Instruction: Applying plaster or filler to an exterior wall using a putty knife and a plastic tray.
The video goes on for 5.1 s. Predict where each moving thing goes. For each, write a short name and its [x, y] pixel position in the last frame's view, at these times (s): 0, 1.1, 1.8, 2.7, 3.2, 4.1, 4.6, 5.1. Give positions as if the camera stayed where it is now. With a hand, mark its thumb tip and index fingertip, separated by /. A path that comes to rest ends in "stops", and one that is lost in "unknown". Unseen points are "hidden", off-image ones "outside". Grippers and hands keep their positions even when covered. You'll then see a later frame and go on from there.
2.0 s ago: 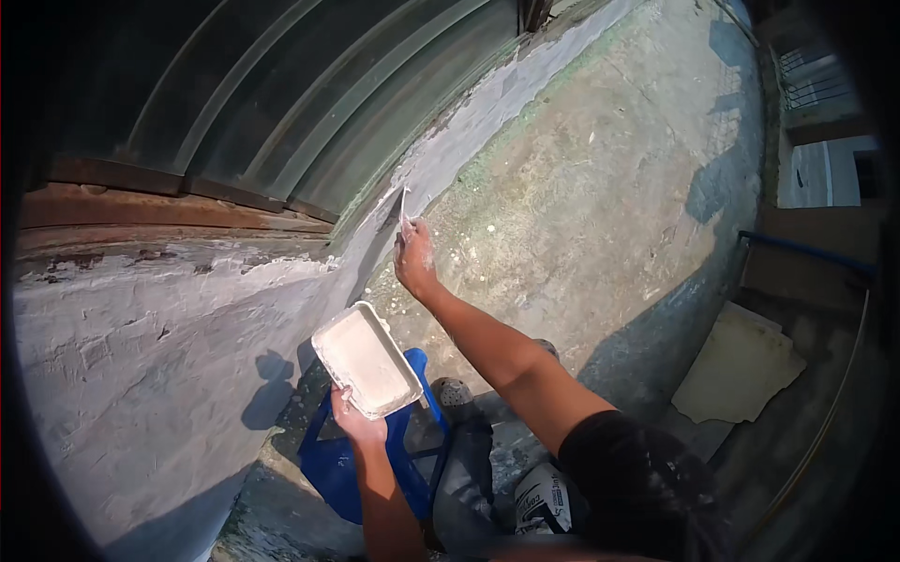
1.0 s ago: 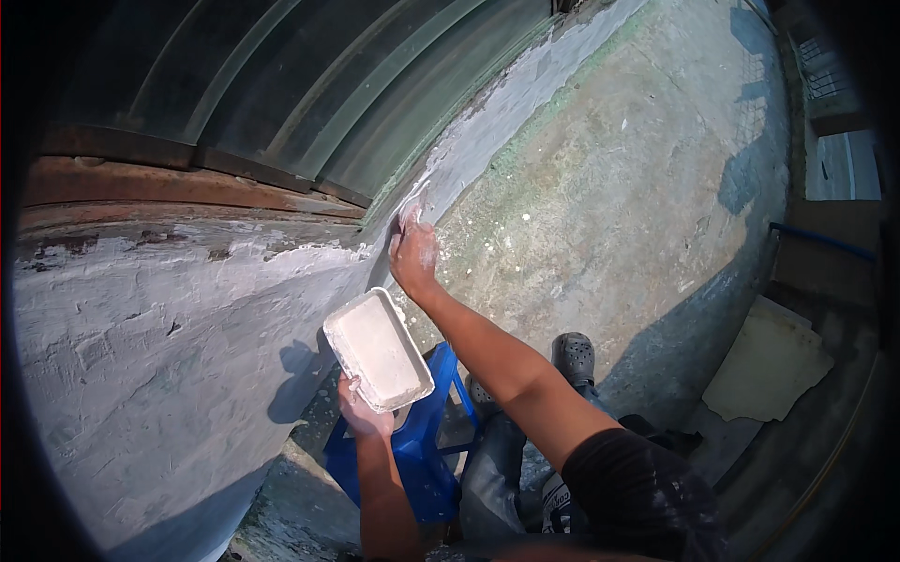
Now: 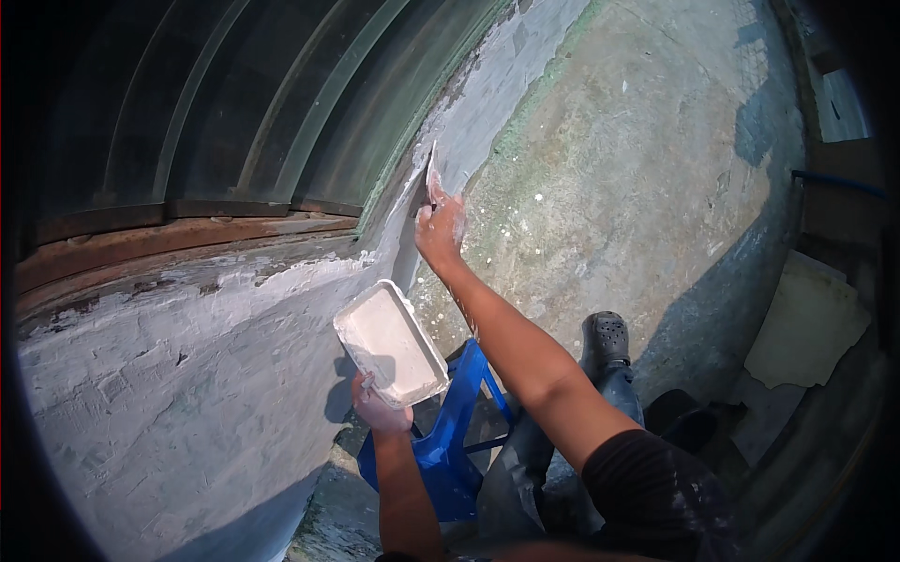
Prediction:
white plastic plaster tray: [391, 344] [548, 381] hidden hidden hidden hidden hidden hidden
flat plaster-covered scraper: [433, 176] [768, 153] hidden hidden hidden hidden hidden hidden
left hand: [360, 373]/[369, 349] [467, 464]/[470, 356] unknown
right hand: [427, 216]/[430, 190] [785, 193]/[771, 212] unknown

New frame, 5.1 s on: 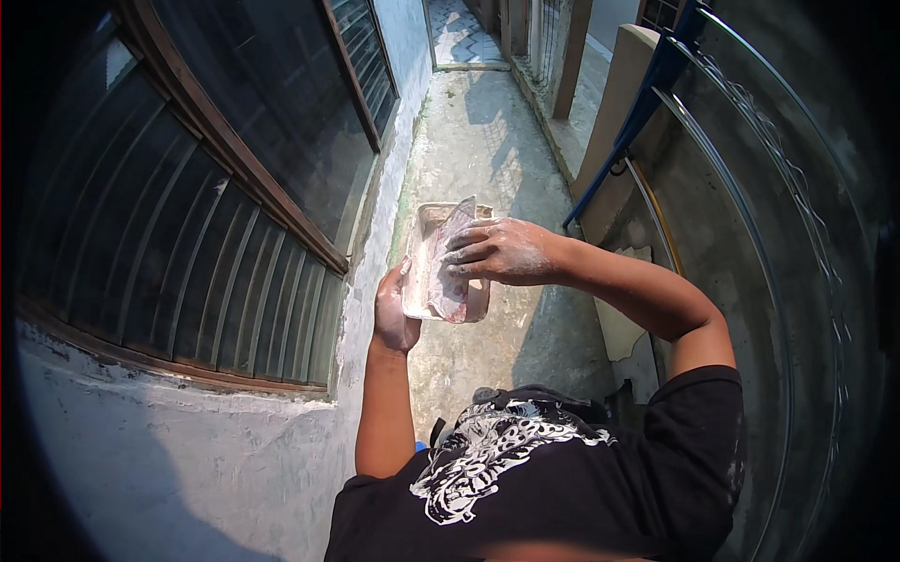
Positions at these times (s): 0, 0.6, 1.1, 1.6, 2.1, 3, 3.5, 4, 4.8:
white plastic plaster tray: [442, 261] [432, 273] [433, 275] [436, 280] [427, 285] [417, 282] [411, 287] [401, 300] [411, 297]
flat plaster-covered scraper: [451, 259] [438, 269] [461, 253] [474, 259] [454, 272] [432, 254] [432, 287] [412, 298] [400, 279]
left hand: [402, 262]/[430, 247] [392, 273]/[421, 255] [395, 276]/[416, 264] [394, 281]/[417, 268] [385, 286]/[408, 273] [374, 289]/[397, 274] [367, 292]/[388, 278] [360, 302]/[382, 284] [365, 305]/[386, 286]
right hand: [478, 270]/[451, 270] [464, 281]/[435, 280] [489, 248]/[465, 257] [491, 267]/[475, 275] [471, 285]/[450, 289] [450, 268]/[426, 275] [445, 276]/[428, 283] [425, 307]/[410, 307] [426, 289]/[402, 286]

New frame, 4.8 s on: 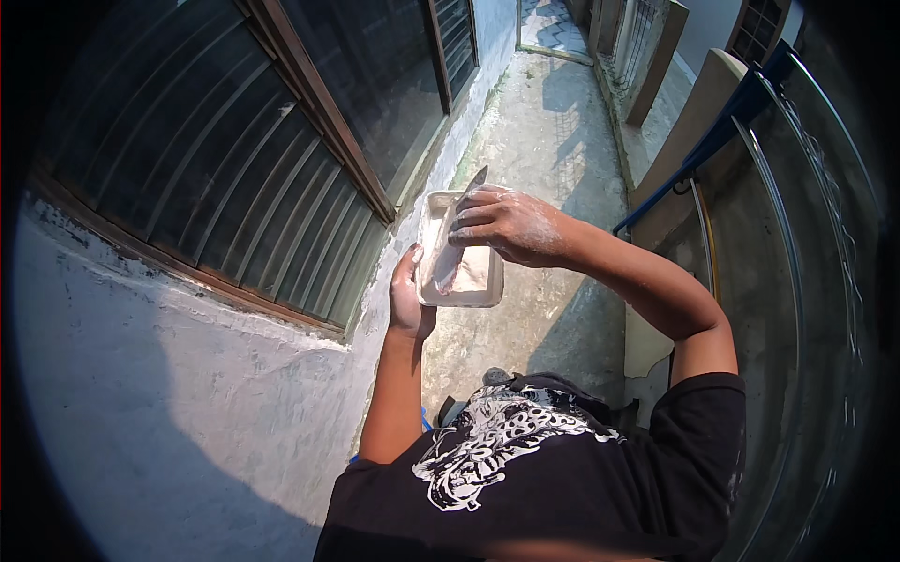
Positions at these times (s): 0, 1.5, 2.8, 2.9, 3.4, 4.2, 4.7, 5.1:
white plastic plaster tray: [460, 253] [433, 244] [390, 250] [395, 252] [402, 250] [416, 259] stops
flat plaster-covered scraper: [456, 230] [449, 212] [485, 206] [481, 200] [461, 238] [430, 243] [440, 247] [412, 244]
left hand: [411, 250]/[438, 236] [388, 250]/[413, 234] [352, 266]/[374, 245] [358, 266]/[379, 246] [363, 265]/[386, 243] [379, 265]/[402, 250] [372, 269]/[395, 253] [378, 264]/[403, 254]
right hand: [480, 246]/[457, 238] [485, 197]/[466, 190] [507, 220]/[500, 203] [503, 199]/[494, 191] [480, 229]/[464, 228] [459, 244]/[433, 246] [461, 244]/[439, 252] [442, 243]/[415, 247]

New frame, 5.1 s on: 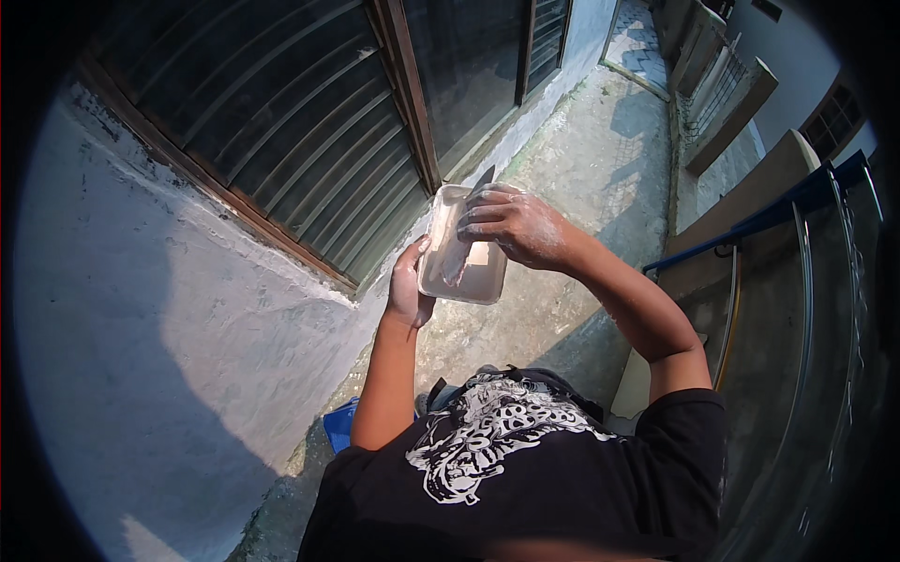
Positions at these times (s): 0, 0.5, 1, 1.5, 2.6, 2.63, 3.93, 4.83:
white plastic plaster tray: [463, 246] [458, 241] [463, 239] [457, 242] [449, 229] [450, 228] [371, 320] [354, 364]
flat plaster-covered scraper: [465, 229] [493, 235] [486, 230] [481, 231] [490, 183] [498, 174] [452, 280] [381, 305]
left hand: [422, 237]/[449, 234] [414, 236]/[440, 227] [422, 234]/[448, 226] [417, 234]/[444, 226] [409, 225]/[437, 218] [409, 225]/[437, 217] [347, 334]/[360, 321] [336, 370]/[344, 366]
right hand: [495, 237]/[467, 233] [520, 236]/[498, 236] [506, 236]/[483, 238] [505, 234]/[479, 232] [522, 191]/[515, 176] [524, 187]/[517, 172] [468, 282]/[468, 278] [383, 316]/[383, 304]

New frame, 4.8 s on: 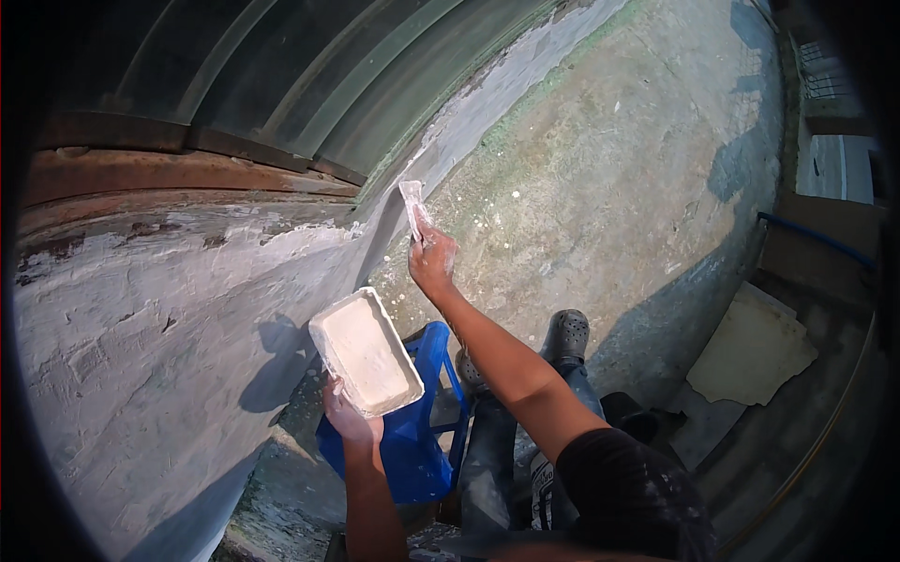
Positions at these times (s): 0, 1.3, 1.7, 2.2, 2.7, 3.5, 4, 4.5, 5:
white plastic plaster tray: [366, 353] [355, 340] [370, 341] [380, 341] [373, 347] [408, 314] [565, 317] hidden hidden
flat plaster-covered scraper: [415, 209] [381, 243] [437, 171] [457, 178] [417, 230] [427, 252] [731, 227] hidden hidden
left hand: [331, 379]/[344, 354] [315, 374]/[328, 344] [332, 374]/[343, 344] [334, 377]/[348, 347] [330, 383]/[344, 352] [375, 346]/[381, 320] [488, 373]/[511, 312] unknown
right hand: [419, 234]/[420, 208] [394, 265]/[388, 234] [427, 200]/[429, 188] [445, 199]/[445, 195] [414, 245]/[419, 241] [429, 261]/[433, 266] [740, 262]/[734, 246] unknown

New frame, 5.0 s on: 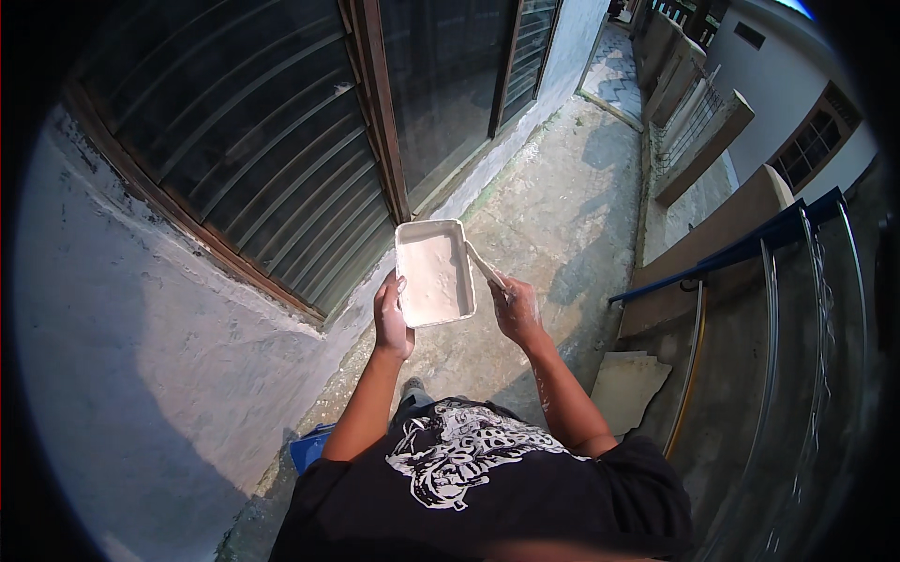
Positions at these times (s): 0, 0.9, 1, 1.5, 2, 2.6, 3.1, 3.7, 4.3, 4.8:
white plastic plaster tray: [435, 273] [419, 232] [417, 233] [415, 231] [400, 227] [401, 228] [392, 234] [373, 229] [374, 228] [382, 252]
flat plaster-covered scraper: [485, 267] [444, 181] [443, 186] [424, 222] [435, 222] [426, 241] [415, 246] [415, 230] [456, 236] [454, 232]
left hand: [399, 280]/[413, 263] [378, 228]/[396, 219] [377, 227]/[395, 220] [381, 224]/[396, 222] [368, 225]/[380, 224] [367, 222]/[380, 225] [357, 231]/[370, 227] [339, 234]/[352, 223] [345, 232]/[358, 222] [360, 253]/[375, 247]
right hand: [497, 283]/[489, 264] [423, 203]/[429, 200] [422, 208]/[429, 205] [411, 240]/[415, 234] [421, 207]/[421, 207] [419, 219]/[411, 218] [410, 231]/[397, 223] [424, 214]/[425, 212] [468, 226]/[464, 225] [463, 236]/[464, 233]

